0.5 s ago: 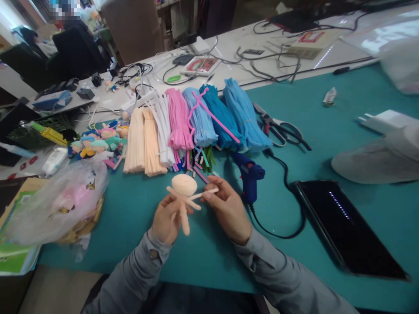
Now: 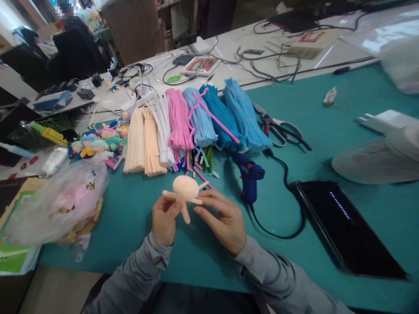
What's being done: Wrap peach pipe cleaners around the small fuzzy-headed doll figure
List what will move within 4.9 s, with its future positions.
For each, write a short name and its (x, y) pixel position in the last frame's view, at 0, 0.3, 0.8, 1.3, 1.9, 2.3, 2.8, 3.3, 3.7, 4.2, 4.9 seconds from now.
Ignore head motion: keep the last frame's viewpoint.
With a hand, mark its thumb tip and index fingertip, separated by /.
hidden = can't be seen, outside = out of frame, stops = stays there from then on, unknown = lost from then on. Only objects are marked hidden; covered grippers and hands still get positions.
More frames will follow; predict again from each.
peach pipe cleaner doll: (183, 198) (187, 200) (192, 202) (199, 211) (203, 214) (196, 204) (195, 201) (193, 202) (193, 202) (191, 202) (196, 199)
left hand: (182, 199)/(179, 202) (184, 200)/(182, 205) (190, 201)/(185, 205) (193, 211)/(190, 211) (197, 215)/(192, 215) (193, 206)/(186, 205) (187, 201)/(185, 201) (182, 203)/(182, 204) (184, 206)/(185, 208) (187, 206)/(190, 210) (189, 202)/(194, 204)
right hand: (195, 205)/(191, 202) (193, 203)/(190, 202) (196, 200)/(192, 204) (197, 209)/(198, 208) (196, 214)/(190, 216) (192, 204)/(185, 202) (193, 201)/(188, 198) (190, 202)/(192, 207) (190, 202)/(194, 209) (189, 203)/(192, 209) (191, 198)/(195, 204)

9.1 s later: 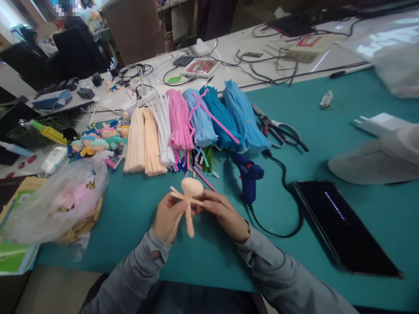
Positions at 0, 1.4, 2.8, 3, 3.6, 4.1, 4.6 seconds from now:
left hand: (192, 199)/(185, 197) (190, 207)/(188, 211) (190, 198)/(189, 198) (189, 198)/(185, 199) (191, 201)/(185, 200) (187, 195)/(184, 193) (186, 193)/(182, 196)
right hand: (198, 203)/(190, 202) (193, 199)/(200, 210) (199, 196)/(205, 197) (199, 203)/(201, 205) (200, 205)/(198, 212) (195, 199)/(194, 203) (194, 194)/(192, 198)

